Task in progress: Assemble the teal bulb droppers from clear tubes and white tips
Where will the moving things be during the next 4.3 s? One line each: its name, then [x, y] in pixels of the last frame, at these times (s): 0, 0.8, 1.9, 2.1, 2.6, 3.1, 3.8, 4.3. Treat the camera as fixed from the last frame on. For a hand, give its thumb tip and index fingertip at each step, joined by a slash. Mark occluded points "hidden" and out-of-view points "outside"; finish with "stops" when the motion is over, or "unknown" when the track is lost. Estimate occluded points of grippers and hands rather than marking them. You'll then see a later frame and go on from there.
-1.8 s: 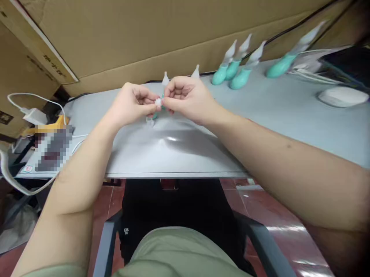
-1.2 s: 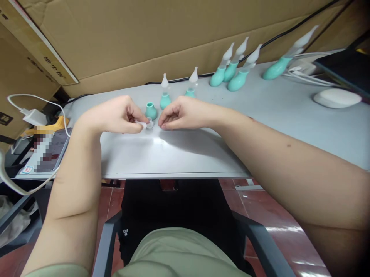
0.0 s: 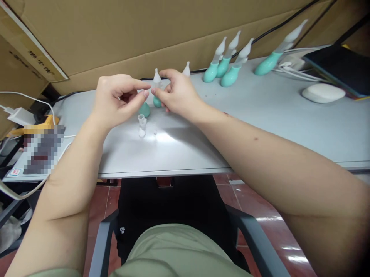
white dropper tip: [157, 77] [188, 60] [199, 70] [192, 76] [182, 85] [182, 84] [184, 102] [163, 143]
teal bulb: [157, 102] [167, 88] [169, 100] [167, 107] stops
clear tube: [156, 86] [178, 75] [186, 90] [181, 95] [172, 97] [169, 93] [161, 92] [168, 94]
left hand: [145, 91]/[150, 94] [177, 94]/[173, 100] [169, 106]/[175, 102] [163, 109]/[170, 101] [165, 98]/[174, 88] [173, 100]/[169, 98] [169, 99]/[159, 96] [175, 100]/[162, 95]
right hand: [141, 90]/[152, 80] [156, 78]/[182, 78] [168, 82]/[186, 85] [166, 93]/[181, 90] [165, 100]/[173, 100] [164, 95]/[177, 90] [171, 113]/[174, 106] [163, 117]/[179, 113]

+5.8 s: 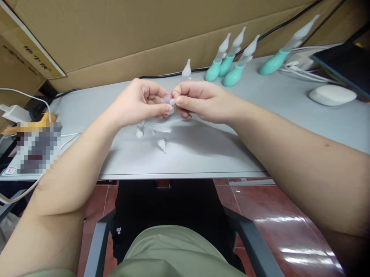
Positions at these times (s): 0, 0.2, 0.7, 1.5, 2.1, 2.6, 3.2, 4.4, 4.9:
white dropper tip: [162, 145] [162, 145] [162, 145] [162, 145] [162, 145] [162, 145] [162, 145] [174, 99] [173, 94]
clear tube: [168, 102] [167, 103] [166, 106] [164, 102] [167, 113] [165, 121] hidden [162, 124] [162, 124]
small translucent plug: [173, 101] [174, 103] [174, 108] [171, 104] [174, 114] [174, 120] hidden hidden hidden
left hand: [176, 112]/[170, 105] [174, 116]/[170, 106] [170, 115]/[171, 113] [165, 113]/[164, 109] [165, 120]/[167, 118] [160, 125]/[163, 122] [171, 118]/[165, 114] [180, 95]/[179, 101] [170, 97]/[177, 97]
right hand: [170, 102]/[178, 105] [173, 104]/[179, 106] [175, 109]/[180, 109] [162, 105]/[173, 105] [172, 117]/[179, 118] [171, 128]/[176, 122] [176, 119]/[174, 120] [176, 92]/[172, 91] [168, 104]/[172, 89]

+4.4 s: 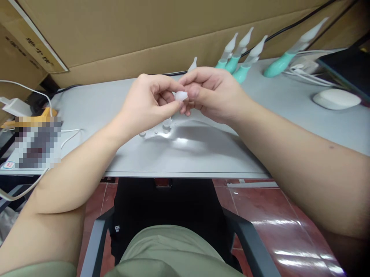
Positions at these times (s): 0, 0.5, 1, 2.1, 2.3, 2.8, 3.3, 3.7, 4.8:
white dropper tip: [181, 95] [180, 91] [177, 86] [179, 86] [179, 88] [177, 85] [178, 89] [178, 89] [167, 133]
left hand: [186, 93]/[183, 99] [175, 95]/[182, 95] unknown
right hand: [184, 88]/[177, 89] [174, 101]/[178, 87] [174, 87]/[184, 81] [172, 89]/[183, 84] [174, 90]/[185, 86] [166, 86]/[180, 87] [165, 89]/[184, 87] [170, 87]/[188, 89] [176, 134]/[179, 134]

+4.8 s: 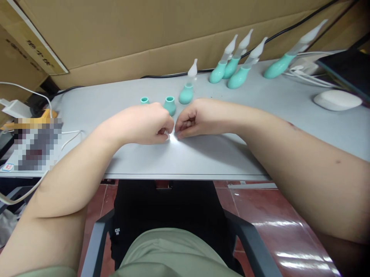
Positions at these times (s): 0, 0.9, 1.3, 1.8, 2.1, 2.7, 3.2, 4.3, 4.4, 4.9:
white dropper tip: [193, 69] [193, 69] [191, 73] [227, 44] [209, 66] [211, 72] [238, 51] [206, 88] [219, 83] [193, 104]
teal bulb: [186, 95] [186, 95] [186, 96] [199, 92] [176, 99] [178, 96] [179, 96] [191, 108] stops
clear tube: [190, 81] [190, 81] [189, 84] [211, 68] [194, 82] [193, 85] [220, 69] hidden hidden hidden
left hand: [158, 132]/[162, 138] [172, 95]/[174, 101] [169, 95]/[173, 101] [183, 90]/[179, 87] [188, 97]/[181, 108] [182, 93]/[185, 110] [194, 91]/[184, 103] [177, 95]/[175, 90] [175, 98]/[175, 92] [190, 110]/[199, 93]
right hand: [176, 136]/[179, 136] [204, 51]/[227, 55] [172, 86]/[187, 83] [190, 60]/[213, 69] [178, 79]/[193, 81] [184, 74]/[189, 85] [210, 47]/[212, 73] [193, 105]/[195, 100] [196, 100]/[194, 90] [178, 117]/[191, 107]

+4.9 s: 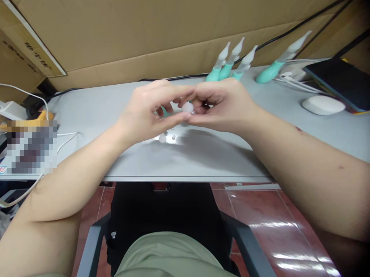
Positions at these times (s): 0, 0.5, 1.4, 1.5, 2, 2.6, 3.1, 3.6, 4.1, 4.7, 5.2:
white dropper tip: [188, 108] [191, 103] [203, 100] [206, 117] [190, 144] [188, 141] stops
clear tube: hidden [182, 109] [179, 109] [179, 104] [181, 110] [181, 104] [177, 99] [178, 99] [181, 102] stops
small translucent plug: hidden hidden hidden hidden hidden hidden hidden hidden [188, 103] [187, 106] [210, 100]
left hand: [185, 113]/[194, 97] [197, 112]/[189, 111] [177, 115]/[190, 102] [174, 114]/[187, 101] [180, 120]/[181, 111] [183, 111]/[180, 103] [185, 101]/[170, 95] [183, 100]/[166, 96] [189, 104]/[177, 100] [189, 111]/[177, 105] [189, 109]/[180, 103]
right hand: [174, 120]/[187, 110] [177, 112]/[179, 112] [200, 93]/[193, 103] [200, 124]/[192, 118] [191, 146]/[191, 147] [175, 117]/[192, 107] [166, 97]/[184, 98] [177, 100]/[188, 104] [187, 104]/[193, 106] [176, 113]/[191, 107] [192, 107]/[212, 101]

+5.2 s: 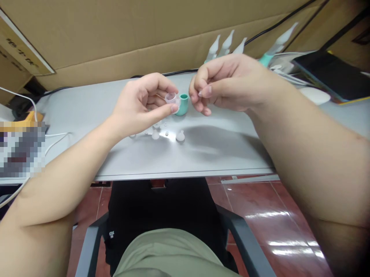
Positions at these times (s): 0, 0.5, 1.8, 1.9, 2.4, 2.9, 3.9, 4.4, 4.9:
white dropper tip: [180, 135] [180, 135] [181, 138] [180, 138] [175, 90] [173, 90] [172, 89] [171, 90] [171, 92]
clear tube: [171, 99] [180, 113] hidden hidden [178, 122] stops
small translucent plug: [200, 94] [189, 126] hidden hidden [188, 125] stops
left hand: [180, 104]/[172, 98] [175, 116]/[185, 112] [175, 131]/[177, 137] [174, 130]/[174, 139] [170, 85]/[159, 92] [177, 94]/[164, 97] [173, 96]/[168, 103] [185, 93]/[167, 104] [167, 96]/[165, 108]
right hand: [182, 101]/[203, 94] [196, 126]/[190, 127] [196, 107]/[190, 114] [195, 106]/[189, 112] [169, 94]/[179, 83] [164, 92]/[179, 89] [163, 96]/[175, 87] [162, 91]/[176, 92] [179, 94]/[189, 86]

